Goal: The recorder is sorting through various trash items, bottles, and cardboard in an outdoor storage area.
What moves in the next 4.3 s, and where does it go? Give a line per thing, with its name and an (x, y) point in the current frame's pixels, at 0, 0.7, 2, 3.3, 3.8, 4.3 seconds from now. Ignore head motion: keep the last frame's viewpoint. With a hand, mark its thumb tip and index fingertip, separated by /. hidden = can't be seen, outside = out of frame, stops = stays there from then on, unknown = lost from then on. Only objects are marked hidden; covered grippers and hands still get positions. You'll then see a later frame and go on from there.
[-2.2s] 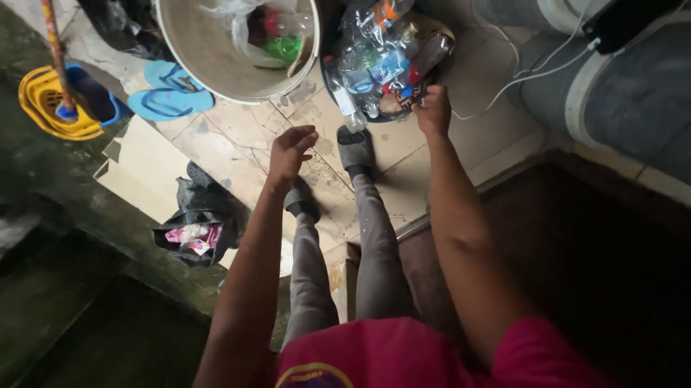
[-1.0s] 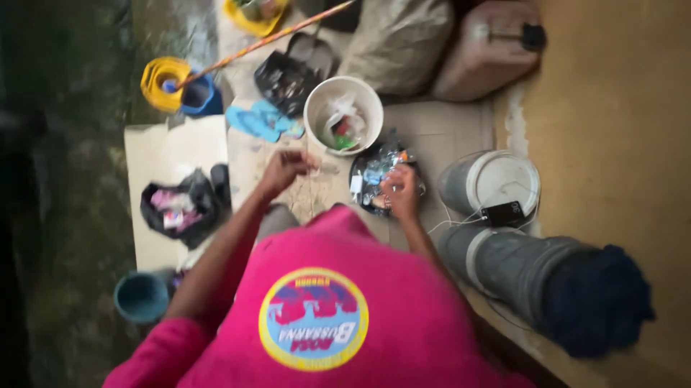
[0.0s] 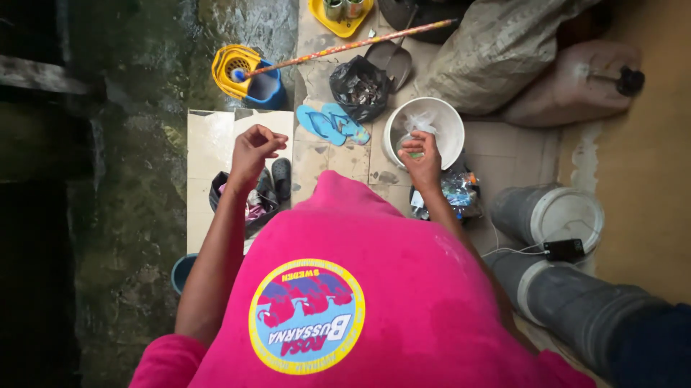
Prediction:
black plastic trash bag: (360, 88) (360, 88) (336, 44) (332, 29) (314, 29) (319, 46)
left hand: (280, 140)/(273, 142) (262, 97)/(257, 99) (320, 34)/(314, 34) (297, 32)/(296, 38) (291, 37)/(293, 43) (295, 49)/(298, 54)
right hand: (400, 152)/(413, 133) (371, 90)/(378, 74) (353, 63)/(357, 64) (370, 38)/(373, 28) (331, 28)/(331, 26) (334, 36)/(340, 38)

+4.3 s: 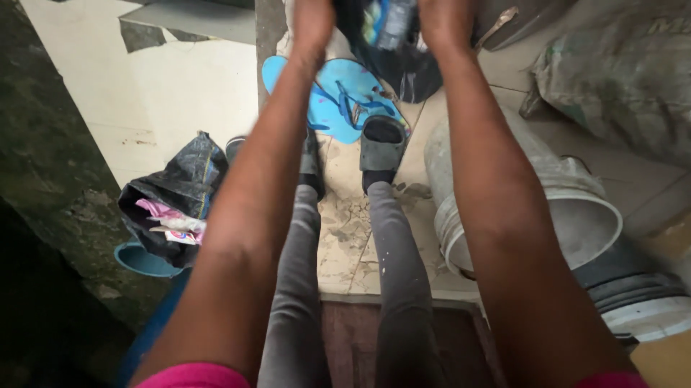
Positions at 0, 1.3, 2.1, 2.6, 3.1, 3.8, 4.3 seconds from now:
black plastic trash bag: (389, 43) (406, 48) (425, 37) (438, 40) (438, 18) stops
small brown scrap of trash: (498, 25) (498, 25) (498, 25) (498, 25) (509, 23) (518, 22) hidden
right hand: outside outside/(489, 2) (492, 69)/(484, 53) (496, 51)/(505, 39) (500, 5)/outside (464, 40)/(485, 29) (415, 62)/(430, 35)

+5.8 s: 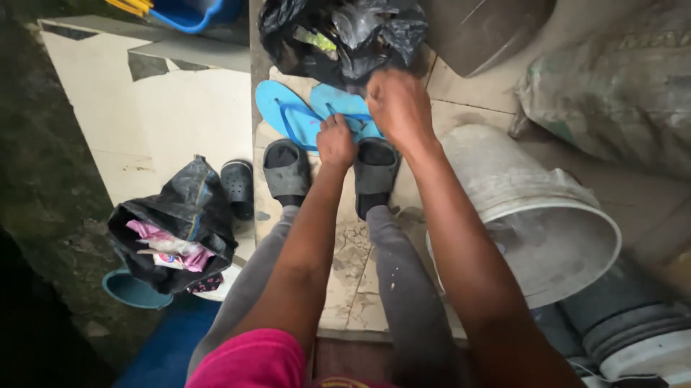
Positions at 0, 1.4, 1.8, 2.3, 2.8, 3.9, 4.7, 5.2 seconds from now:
left hand: (348, 139)/(339, 121) (316, 79)/(309, 81) (314, 71)/(308, 70) (317, 101)/(310, 103) (298, 129)/(301, 130) unknown
right hand: (368, 97)/(375, 94) (330, 84)/(333, 80) (344, 75)/(342, 72) (361, 90)/(370, 88) (317, 151)/(345, 99) outside outside outside

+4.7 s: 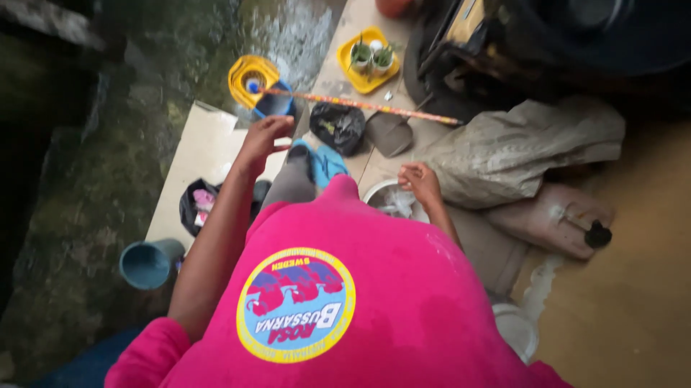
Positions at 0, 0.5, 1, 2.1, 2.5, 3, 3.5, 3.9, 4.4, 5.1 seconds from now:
mop with orange patterned handle: (354, 105) (354, 105) (354, 105) (342, 86) (289, 76) (227, 69) (175, 72) (162, 73) (165, 113) (166, 184)
left hand: (287, 121)/(291, 122) (265, 116)/(271, 117) (300, 70)/(305, 78) (337, 73)/(340, 81) (313, 75)/(305, 49) (213, 51)/(210, 46) (161, 66)/(153, 56) (165, 91)/(139, 80) (157, 122)/(146, 116) (150, 220)/(153, 222)
right hand: (403, 169)/(403, 165) (365, 155)/(371, 144) (379, 109)/(395, 104) (418, 69)/(410, 78) (313, 43)/(308, 46) (159, 21)/(165, 24) (94, 52)/(109, 55) (98, 68)/(116, 69) (130, 124)/(114, 99) (182, 141)/(183, 142)

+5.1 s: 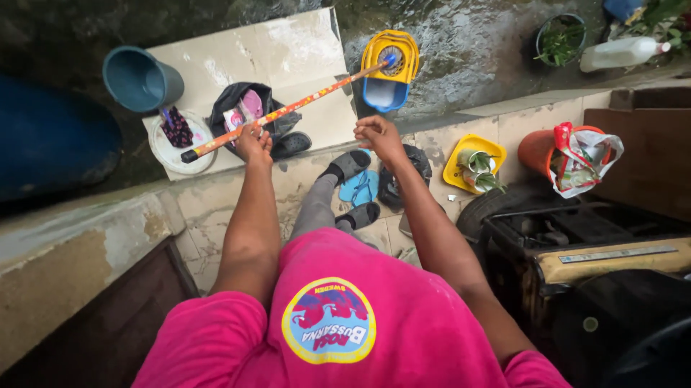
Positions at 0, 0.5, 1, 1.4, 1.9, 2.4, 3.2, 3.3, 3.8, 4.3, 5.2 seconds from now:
mop with orange patterned handle: (292, 108) (295, 137) (442, 46) stops
left hand: (249, 123)/(247, 123) (276, 119)/(278, 117) (367, 122)/(366, 120) (434, 183)/(431, 173) (468, 208)/(467, 206) (491, 221)/(488, 218) (595, 219)/(586, 216) (605, 209)/(596, 207) (655, 159)/(645, 160) (670, 122)/(669, 120) (615, 80)/(605, 82)
right hand: (360, 129)/(358, 125) (369, 135)/(368, 126) (418, 170)/(421, 162) (468, 223)/(470, 215) (490, 273)/(486, 261) (525, 294)/(525, 278) (601, 295)/(597, 281) (612, 294)/(606, 280) (657, 243)/(653, 236) (653, 168)/(661, 167) (586, 123)/(578, 123)

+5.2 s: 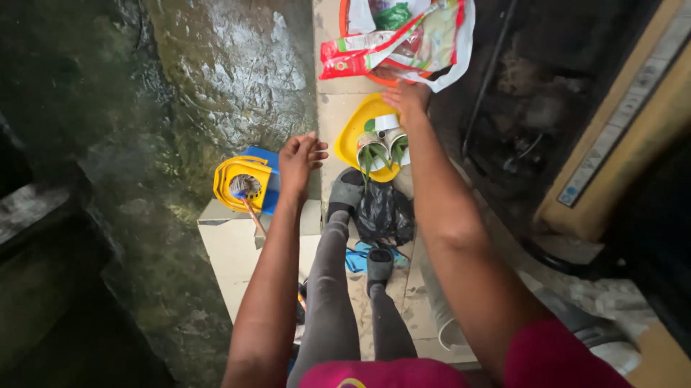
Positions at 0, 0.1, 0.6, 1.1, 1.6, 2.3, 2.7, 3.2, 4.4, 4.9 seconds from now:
red and gold foil wrapper: (391, 48) (391, 48) (371, 94) (390, 95) (394, 137) (405, 168) (396, 133) (389, 199) outside outside
orange waste basket with white liner: (404, 34) (398, 44) (366, 59) (376, 53) stops
left hand: (312, 133)/(315, 140) (313, 133)/(314, 138) (340, 139)/(301, 106) (358, 147)/(346, 130) (361, 203)/(362, 193) (377, 218)/(373, 207) (378, 195)/(361, 162) (354, 250)/(335, 240) outside outside
right hand: (401, 78)/(400, 79) (392, 88)/(392, 90) (389, 118)/(390, 120) (371, 107)/(389, 104) (390, 165)/(395, 150) (401, 191)/(404, 184) (380, 167)/(384, 155) (364, 258)/(371, 222) outside outside

